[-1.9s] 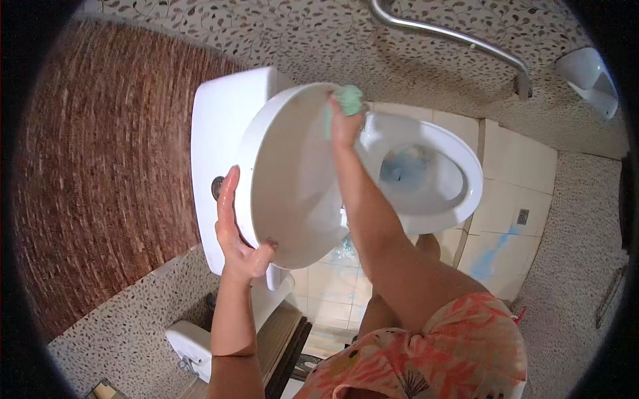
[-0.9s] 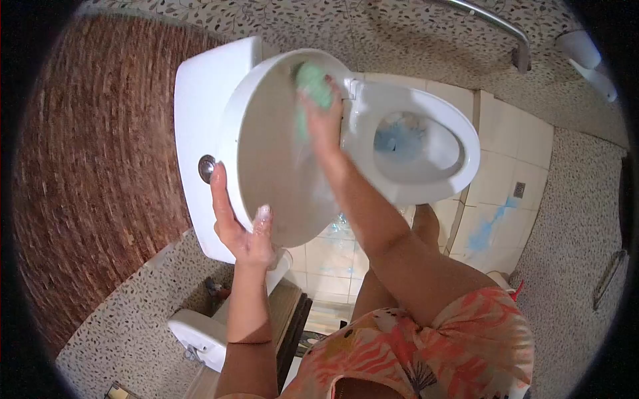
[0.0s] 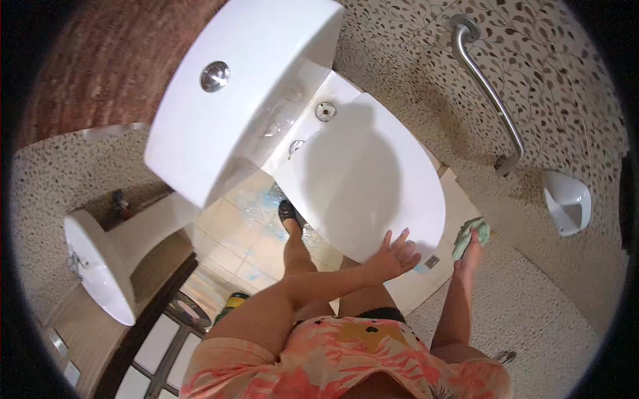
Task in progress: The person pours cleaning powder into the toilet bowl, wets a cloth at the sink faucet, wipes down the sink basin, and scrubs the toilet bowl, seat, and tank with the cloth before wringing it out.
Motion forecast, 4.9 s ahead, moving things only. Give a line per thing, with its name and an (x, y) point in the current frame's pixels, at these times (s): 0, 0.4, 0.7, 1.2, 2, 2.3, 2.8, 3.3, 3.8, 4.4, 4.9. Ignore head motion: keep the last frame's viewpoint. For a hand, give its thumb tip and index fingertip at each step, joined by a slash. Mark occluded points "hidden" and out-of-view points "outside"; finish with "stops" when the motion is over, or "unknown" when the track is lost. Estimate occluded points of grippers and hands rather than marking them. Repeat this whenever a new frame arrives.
light green cloth: (471, 235) (406, 135) (345, 200) (352, 210) (303, 127) (340, 84) (331, 107) (270, 178) (272, 175) (345, 80) (344, 115)
left hand: (401, 266)/(418, 253) (325, 203)/(295, 191) (321, 206)/(282, 181) (320, 208)/(280, 176) (330, 170)/(297, 145) (335, 173)/(302, 146) (335, 176)/(305, 143) (338, 204)/(289, 188) (337, 207)/(291, 189) (335, 217)/(293, 197) (340, 214)/(295, 198)
right hand: (469, 227)/(467, 223) (399, 140)/(404, 135) (351, 218)/(342, 203) (355, 219)/(352, 209) (311, 130)/(311, 124) (335, 84)/(342, 82) (337, 103)/(335, 94) (273, 177)/(268, 173) (280, 169)/(274, 172) (350, 79)/(350, 75) (348, 125)/(348, 114)

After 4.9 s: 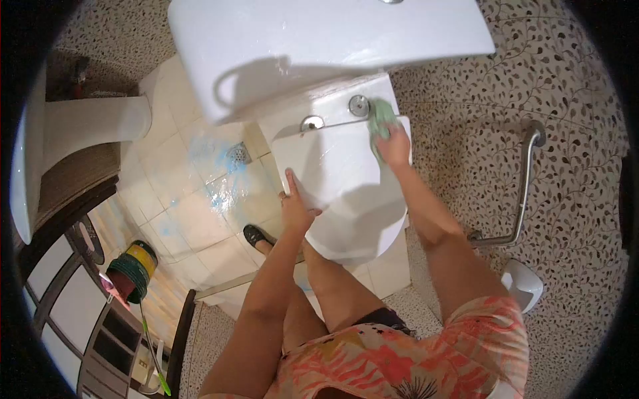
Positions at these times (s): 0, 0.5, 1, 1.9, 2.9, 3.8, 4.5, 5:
light green cloth: (381, 122) (388, 128) outside (272, 141) (138, 286) (146, 281) (172, 229) (165, 228)
left hand: (320, 215)/(283, 174) (317, 217)/(283, 173) (269, 236)/(244, 206) (233, 273)/(228, 262) (146, 299)/(144, 292) (131, 262)/(150, 254) (169, 246)/(164, 235) (119, 283)/(120, 278)
right hand: (379, 133)/(385, 122) (378, 137)/(386, 129) outside (271, 131)/(260, 124) (138, 268)/(135, 266) (142, 268)/(150, 266) (200, 251)/(213, 236) (324, 286)/(335, 282)

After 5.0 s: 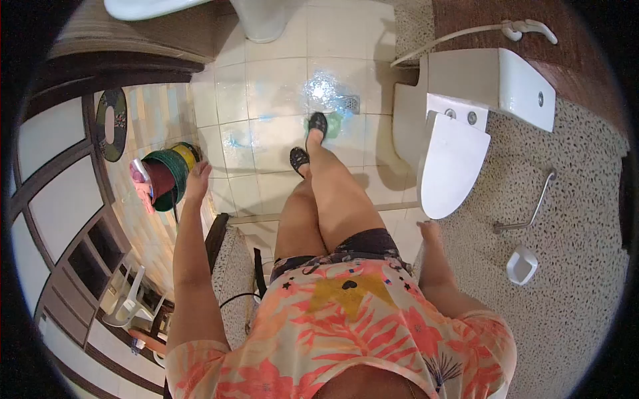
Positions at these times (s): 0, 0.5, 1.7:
left hand: (209, 165)/(207, 162) (236, 170)/(228, 160) outside
right hand: (416, 225)/(420, 225) (414, 151)/(416, 146) (567, 133)/(573, 135)

